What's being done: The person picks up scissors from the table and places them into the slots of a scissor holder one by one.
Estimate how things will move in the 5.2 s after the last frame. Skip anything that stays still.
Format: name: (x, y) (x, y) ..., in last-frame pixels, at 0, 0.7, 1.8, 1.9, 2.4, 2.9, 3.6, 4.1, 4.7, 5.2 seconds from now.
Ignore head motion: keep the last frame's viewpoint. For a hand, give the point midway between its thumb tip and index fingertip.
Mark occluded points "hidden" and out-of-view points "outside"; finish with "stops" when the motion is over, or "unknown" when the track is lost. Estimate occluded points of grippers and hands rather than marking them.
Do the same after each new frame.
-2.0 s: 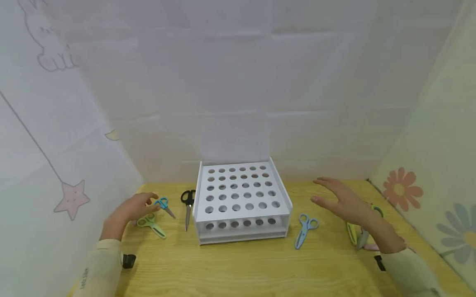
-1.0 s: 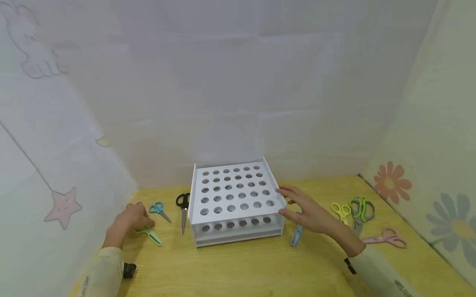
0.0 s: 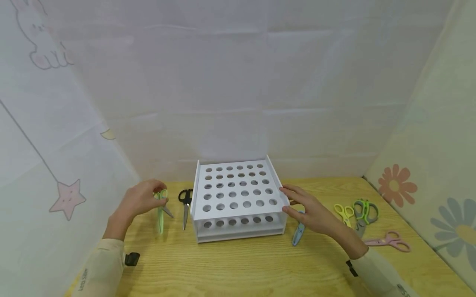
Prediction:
light green scissors: (161, 208) (168, 198) (193, 185) (194, 186) (201, 193) (206, 202) (207, 202) (208, 204) stops
left hand: (171, 195) (178, 184) (195, 173) (198, 174) (209, 185) (216, 198) stops

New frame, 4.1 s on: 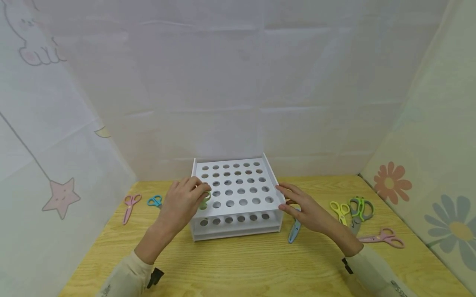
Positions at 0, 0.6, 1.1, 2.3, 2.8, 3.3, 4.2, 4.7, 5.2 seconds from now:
small teal-handled scissors: (157, 203) (157, 203) (157, 203) (157, 203) (161, 203) (163, 210) (163, 213) (160, 215) (157, 215)
left hand: (213, 194) (215, 198) (215, 194) (169, 185) (170, 197) (173, 203) (170, 210) stops

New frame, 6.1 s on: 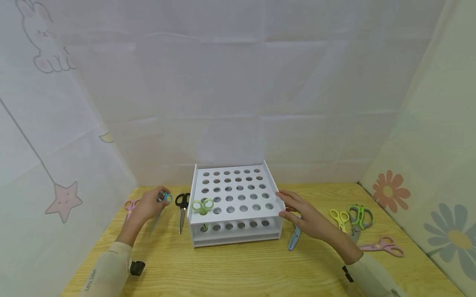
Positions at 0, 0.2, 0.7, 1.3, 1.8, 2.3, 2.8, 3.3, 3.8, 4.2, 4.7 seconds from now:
small teal-handled scissors: (161, 206) (163, 203) (173, 193) (185, 195) (197, 198) (203, 195) (211, 199) (215, 203) (215, 204) stops
left hand: (173, 199) (174, 192) (184, 182) (195, 184) (206, 187) (208, 187) (218, 196) (224, 203) (225, 204) (227, 204) (228, 207)

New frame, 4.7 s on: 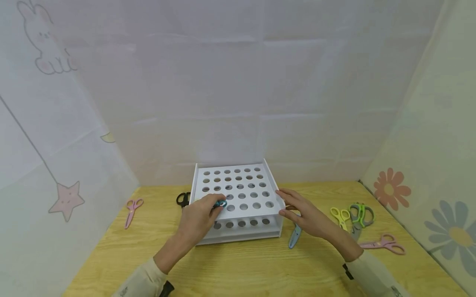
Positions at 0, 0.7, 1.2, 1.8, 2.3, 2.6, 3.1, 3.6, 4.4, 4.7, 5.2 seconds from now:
small pink scissors: (132, 211) (132, 211) (132, 211) (132, 211) hidden hidden hidden hidden (150, 204) (151, 200) (161, 193)
left hand: (228, 205) (226, 201) (200, 182) (174, 175) (160, 190) (154, 200) (156, 206) unknown

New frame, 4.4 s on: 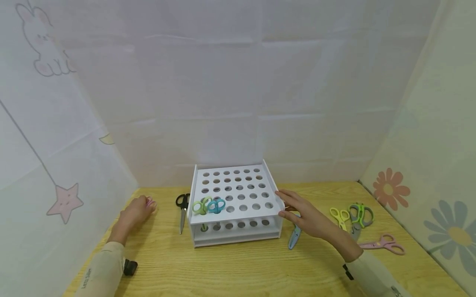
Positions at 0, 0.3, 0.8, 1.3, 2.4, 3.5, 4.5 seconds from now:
small pink scissors: (150, 205) (150, 202) (160, 194) (174, 185) (180, 187) (191, 183) (200, 191)
left hand: (153, 206) (157, 201) (171, 188) (183, 180) (189, 182) (197, 181) (207, 190)

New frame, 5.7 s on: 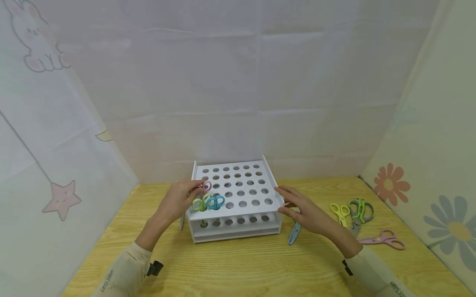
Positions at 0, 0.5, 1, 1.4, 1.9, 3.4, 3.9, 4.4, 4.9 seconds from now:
black-handled scissors: (182, 221) (182, 221) (182, 221) (182, 221) (181, 207) (174, 212) (167, 210) (163, 211) (161, 218)
left hand: (208, 187) (208, 187) (205, 181) (191, 169) (189, 181) (187, 191) (182, 185) (181, 184) (187, 181)

